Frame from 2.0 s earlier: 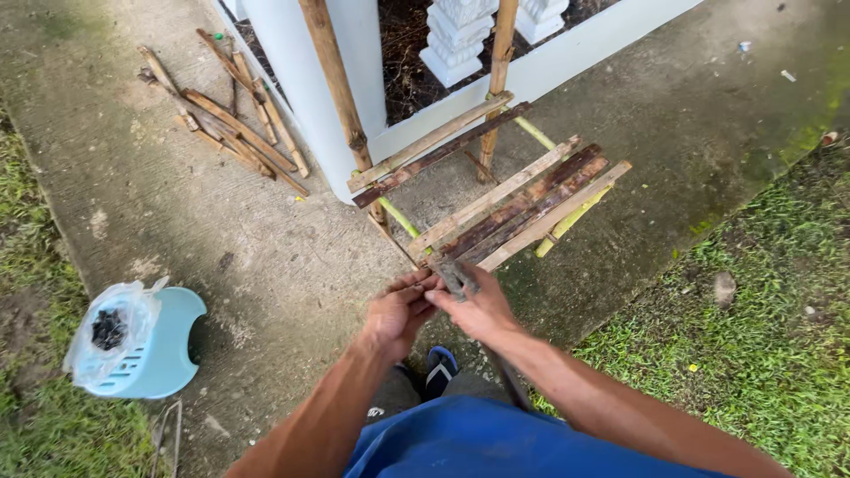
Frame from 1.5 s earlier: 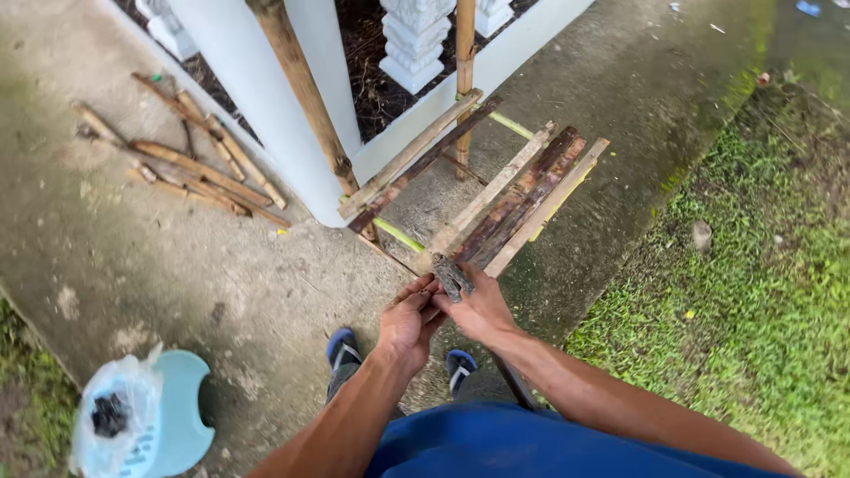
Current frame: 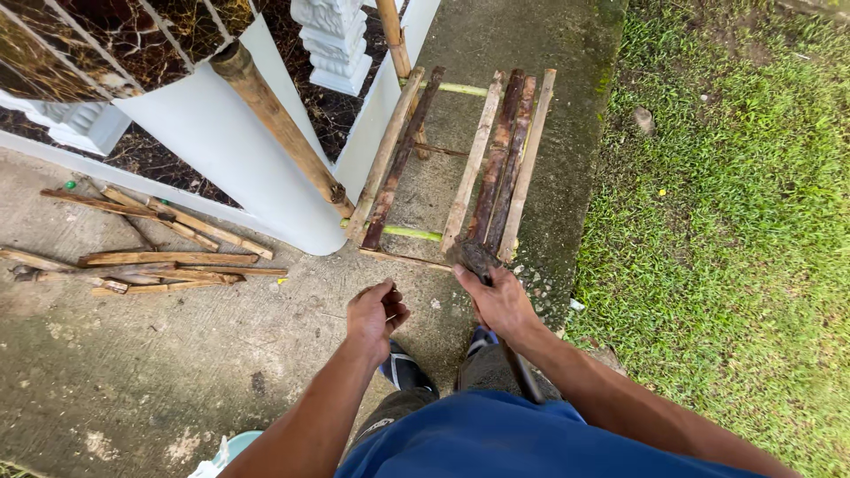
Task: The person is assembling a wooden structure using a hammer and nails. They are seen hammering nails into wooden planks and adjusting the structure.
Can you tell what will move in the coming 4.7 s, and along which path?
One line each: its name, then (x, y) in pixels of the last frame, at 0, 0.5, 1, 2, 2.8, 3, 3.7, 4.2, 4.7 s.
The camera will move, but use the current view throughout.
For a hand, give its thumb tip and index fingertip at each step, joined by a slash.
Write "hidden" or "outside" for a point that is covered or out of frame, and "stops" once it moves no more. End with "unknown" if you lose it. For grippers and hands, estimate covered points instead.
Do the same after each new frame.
claw hammer: (497, 308) (512, 299) (471, 272) (460, 278) (443, 285) (441, 281) (437, 293) (464, 303) (504, 309)
pale split bamboo slat: (473, 159) (473, 159) (473, 159) (456, 161) (437, 184) (434, 183) (427, 191) (340, 223) (399, 227)
left hand: (391, 280)/(394, 289) (408, 269)/(418, 273) (418, 252)/(425, 256) (430, 253)/(433, 258) (411, 284)/(414, 288) (412, 283)/(414, 289) (400, 279)/(404, 276) (408, 278)/(411, 280) (419, 253)/(422, 261)
right hand: (460, 274)/(473, 298) (476, 274)/(488, 286) (454, 258)/(457, 263) (447, 266)/(448, 267) (425, 270)/(430, 265) (426, 265)/(429, 264) (418, 281)/(424, 272) (450, 294)/(459, 292) (492, 293)/(506, 294)

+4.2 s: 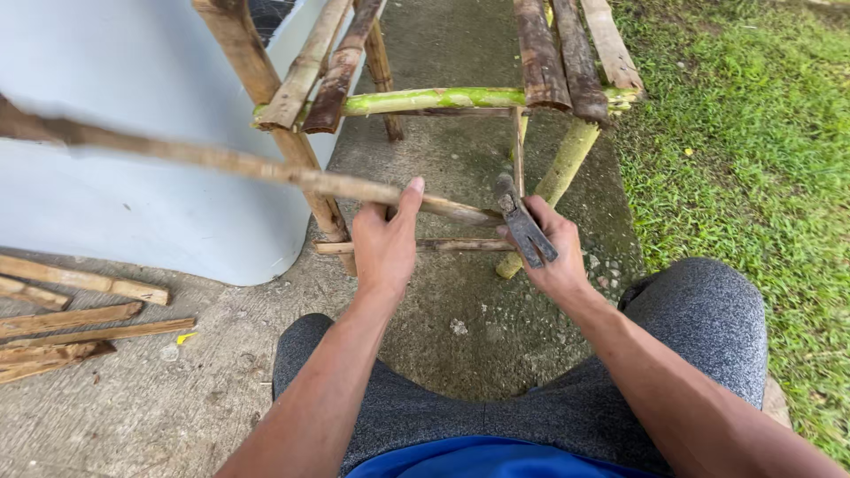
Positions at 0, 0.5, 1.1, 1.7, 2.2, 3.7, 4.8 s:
claw hammer: (531, 242) (604, 243) (600, 205) (592, 203) (589, 203) (582, 192) (600, 205)
pale split bamboo slat: (266, 170) (373, 190) (395, 150) (392, 152) (400, 153) (377, 173) (396, 165)
left hand: (416, 189)/(419, 211) (422, 174)/(427, 203) (448, 130)/(445, 158) (450, 132)/(441, 161) (452, 132)/(446, 163) (427, 140)/(435, 174) (431, 276)/(431, 275)
right hand: (500, 229)/(515, 223) (574, 218)/(601, 213) (594, 169)/(600, 171) (591, 167)/(594, 170) (591, 169)/(596, 167) (558, 169)/(577, 150) (585, 170)/(608, 159)

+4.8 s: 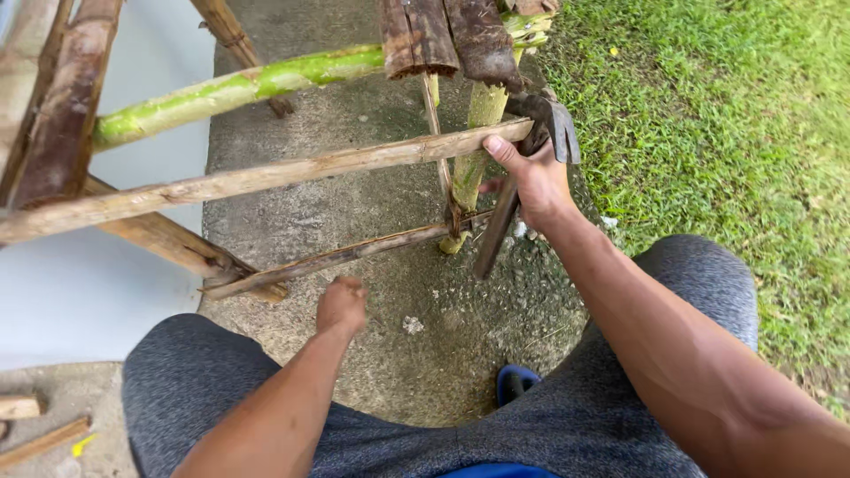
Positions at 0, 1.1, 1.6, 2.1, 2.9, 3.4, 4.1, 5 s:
claw hammer: (519, 175) (513, 188) (516, 180) (521, 186) (515, 196) (520, 215) (496, 242) (489, 247)
pale split bamboo slat: (272, 174) (269, 195) (286, 194) (286, 193) (282, 194) (286, 203) (285, 208) (294, 201)
left hand: (359, 292)/(361, 288) (509, 169)/(507, 162) (507, 158)/(509, 152) (511, 166)/(518, 159) (512, 160)/(516, 154) (512, 152)/(511, 147) (510, 160)/(509, 155) (493, 157)/(483, 103)
right hand: (491, 139)/(517, 111) (499, 141)/(508, 141) (498, 138)/(508, 140) (543, 137)/(523, 132) (538, 147)/(525, 136) (559, 159)/(534, 157) (560, 197)/(509, 215) (553, 200)/(502, 216)

